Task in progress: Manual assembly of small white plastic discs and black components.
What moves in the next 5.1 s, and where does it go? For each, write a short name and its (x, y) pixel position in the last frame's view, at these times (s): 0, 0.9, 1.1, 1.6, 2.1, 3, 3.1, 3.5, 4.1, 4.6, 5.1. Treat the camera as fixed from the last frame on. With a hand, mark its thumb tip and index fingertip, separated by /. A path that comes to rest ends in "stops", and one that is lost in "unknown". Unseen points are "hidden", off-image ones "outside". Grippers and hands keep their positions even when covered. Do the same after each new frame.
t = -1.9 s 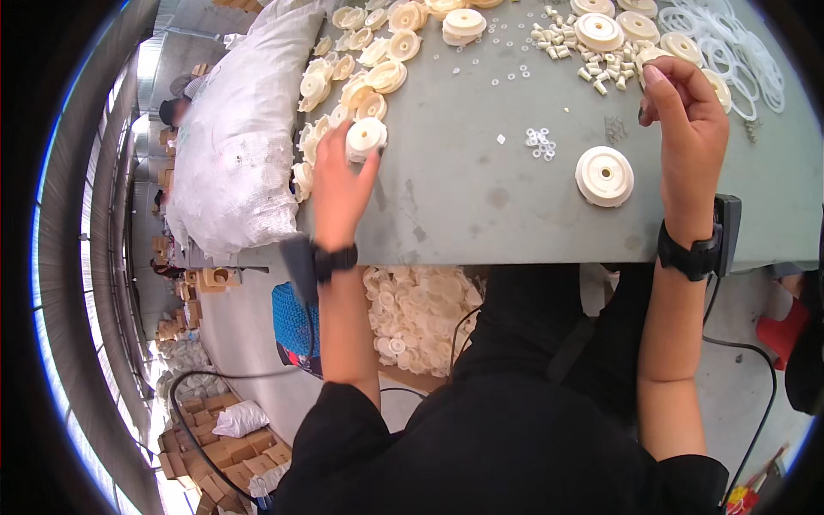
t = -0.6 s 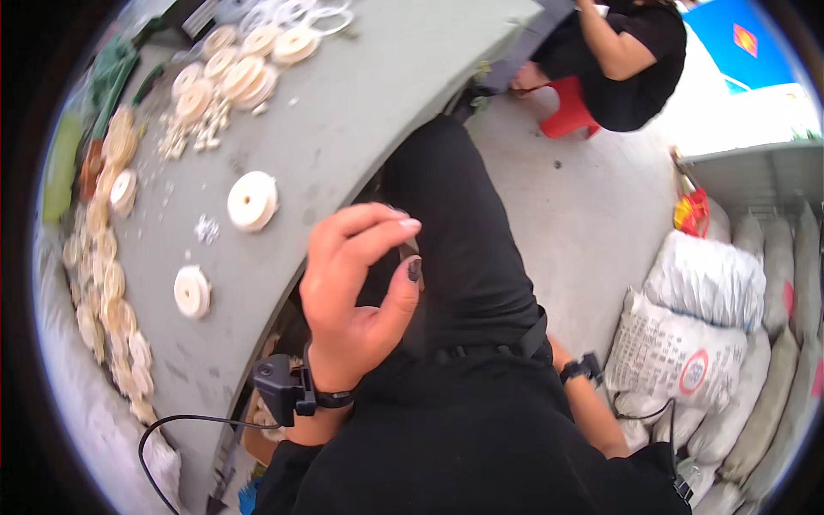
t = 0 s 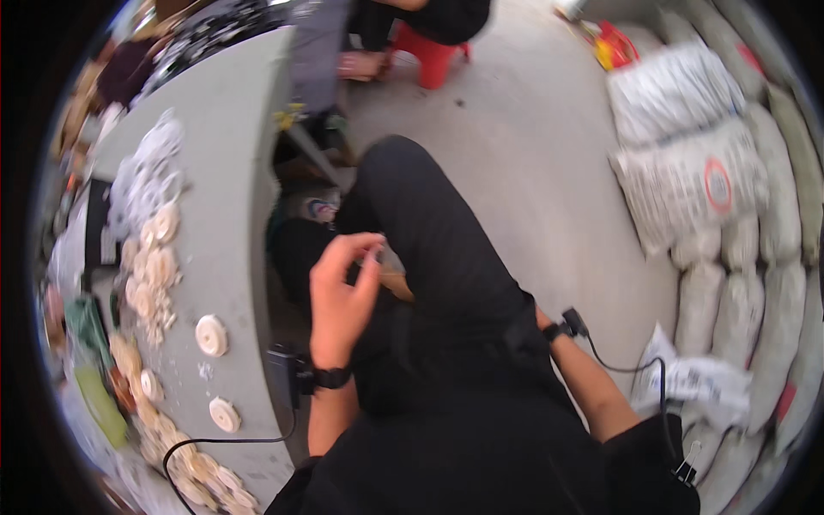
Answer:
left hand: (371, 256)/(375, 239) (476, 218)/(485, 207) (494, 205)/(504, 198) (520, 191)/(519, 190) (559, 198)/(544, 199) (518, 191)/(522, 193) (518, 198)/(524, 199) (498, 206)/(512, 198) (361, 220)/(352, 208) (289, 432)/(281, 429) (413, 380)/(390, 394)
right hand: (505, 309)/(502, 305) (522, 343)/(518, 344) (516, 325)/(515, 329) (514, 316)/(526, 327) (512, 319)/(524, 327) (450, 450)/(459, 467) (442, 447)/(447, 463) (462, 413)/(462, 420) (488, 220)/(487, 226) (283, 99)/(277, 95) (203, 228)/(195, 211)

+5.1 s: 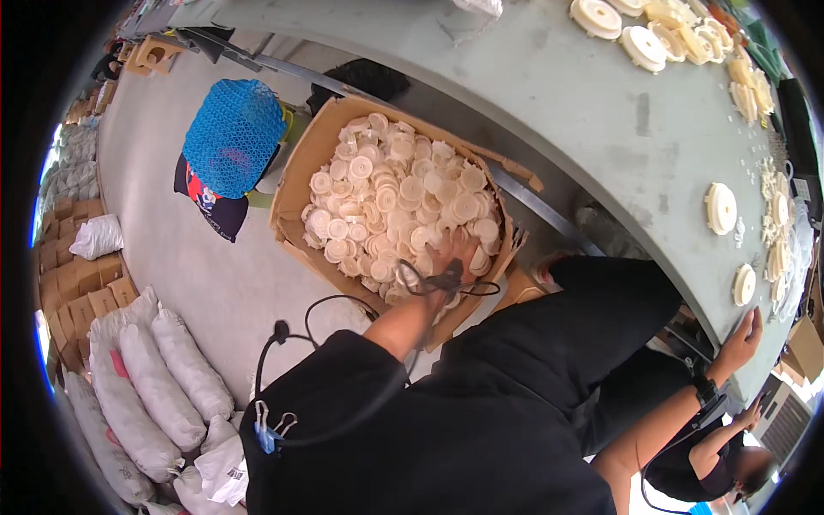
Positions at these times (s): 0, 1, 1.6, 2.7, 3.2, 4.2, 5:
white plastic disc: (721, 209) (721, 209) (721, 209) (721, 209) (721, 209) (712, 216) (749, 140)
white plastic disc: (744, 285) (744, 285) (744, 285) (744, 285) (744, 285) (731, 281) (745, 179)
left hand: (475, 274)/(476, 238) (379, 194)/(357, 165) (453, 252)/(441, 232) (481, 269)/(487, 240) (422, 328)/(416, 302) (708, 229)/(724, 199) (749, 150)/(752, 133)
right hand: (752, 315)/(757, 310) (754, 322)/(756, 313) (753, 325)/(755, 315) (751, 334)/(750, 322) (750, 333)/(749, 322) (718, 295)/(746, 278) (742, 200)/(770, 173)

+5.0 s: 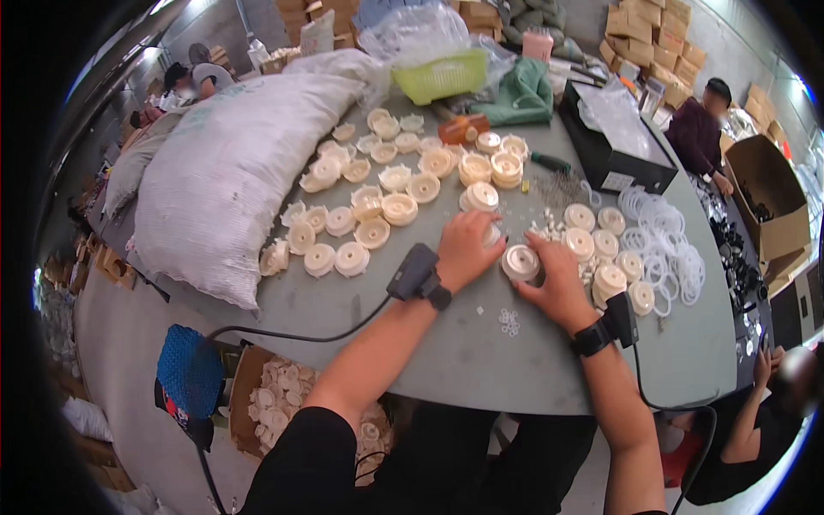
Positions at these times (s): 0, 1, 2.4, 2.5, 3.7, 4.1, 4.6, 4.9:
white plastic disc: (489, 234) hidden (458, 258) stops
white plastic disc: (520, 263) (507, 289) stops
left hand: (503, 239)/(500, 220) (490, 265)/(492, 242) (559, 302)/(562, 292) (560, 302)/(563, 292) (549, 289)/(558, 287) (559, 291)/(568, 287) (559, 288)/(558, 299) (558, 286)/(535, 315)
right hand: (522, 284)/(531, 236) (627, 234)/(631, 235) (584, 294)/(580, 288) (585, 294)/(581, 287) (569, 309)/(570, 294) (578, 309)/(582, 292) (578, 313)/(582, 297) (577, 316)/(581, 302)

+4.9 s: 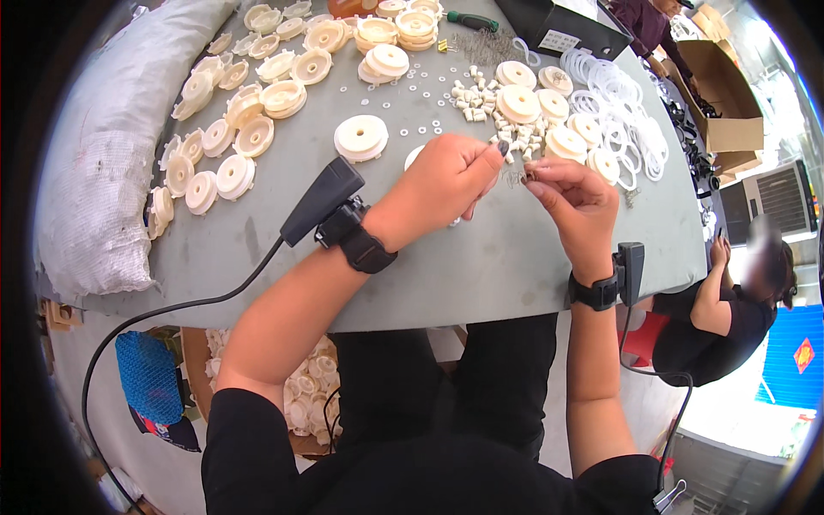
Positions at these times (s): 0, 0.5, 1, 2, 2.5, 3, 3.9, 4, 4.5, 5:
tangle of small metal springs: (528, 176) (526, 174) (550, 162) (537, 148) (508, 181) hidden hidden hidden hidden hidden
small cream plastic plug: hidden hidden hidden hidden hidden hidden hidden hidden (488, 141) (502, 127)
left hand: (504, 151)/(477, 194) (517, 164)/(500, 180) (487, 139)/(462, 169) (485, 188)/(480, 179) (468, 174)/(469, 159) (451, 178)/(447, 138) (466, 177)/(469, 153) (467, 178)/(467, 161) (459, 168)/(462, 159) (478, 135)/(482, 121)
right hand: (533, 189)/(537, 171) (537, 187)/(540, 170) (555, 170)/(559, 154) (539, 165)/(539, 155) (516, 195)/(516, 182) (511, 163)/(521, 152) (488, 141)/(494, 126) (485, 147)/(492, 139) (491, 147)/(488, 138) (518, 128)/(498, 120)

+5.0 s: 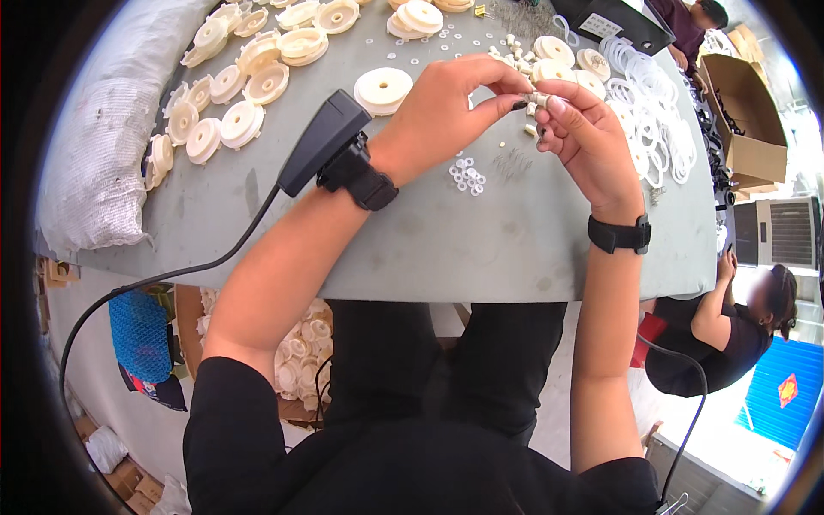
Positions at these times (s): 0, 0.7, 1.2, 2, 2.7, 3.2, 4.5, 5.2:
white plastic disc: hidden (447, 107) (513, 87) (518, 95) (515, 91) outside (520, 96) (511, 90)
small cream plastic plug: (541, 99) (559, 81) (528, 93) hidden hidden hidden hidden hidden
left hand: (514, 103)/(520, 90) (448, 130)/(446, 74) (494, 67)/(530, 90) (525, 109)/(509, 81) (513, 94)/(516, 78) outside (478, 97)/(515, 61) (469, 83)/(502, 60)
right hand: (558, 103)/(537, 91) (573, 89)/(556, 74) (545, 102)/(527, 87) (525, 103)/(528, 98) (519, 102)/(526, 95) (482, 141)/(482, 128) (528, 103)/(518, 92) (518, 107)/(522, 98)

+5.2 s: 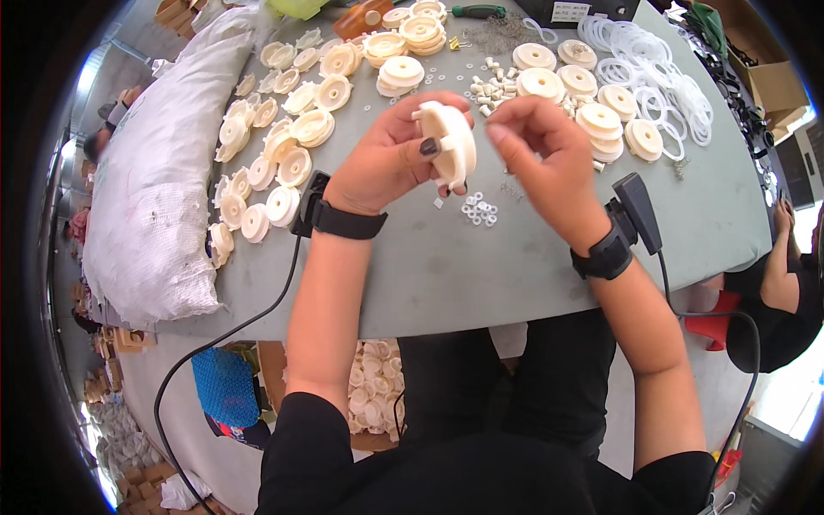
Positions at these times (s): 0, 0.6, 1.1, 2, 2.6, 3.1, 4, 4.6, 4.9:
white plastic disc: (388, 153) (388, 153) (388, 153) (364, 116) (420, 152) (433, 152) (445, 154) (414, 135) (421, 138)
white plastic disc: (448, 144) (334, 192) (329, 276) (339, 278) (339, 278) (339, 278) (339, 278) (339, 278) hidden
small metal spring: hidden hidden hidden hidden (483, 131) (472, 140) (452, 157) (422, 136) (430, 140)
small cream plastic plug: hidden hidden hidden hidden hidden hidden hidden (524, 132) (440, 155)
left hand: (432, 140)/(462, 102) (339, 185)/(328, 163) (363, 254)/(334, 228) (338, 120)/(373, 113) (413, 149)/(428, 138) (426, 148)/(427, 137) (440, 162)/(444, 136) (413, 145)/(410, 127) (425, 150)/(424, 130)
right hand: (491, 139)/(493, 128) (514, 108)/(516, 105) (520, 102)/(520, 100) (508, 174)/(503, 157) (487, 145)/(490, 126) (470, 177)/(481, 166) (474, 160)/(467, 144) (530, 143)/(533, 133) (450, 168)/(455, 150)

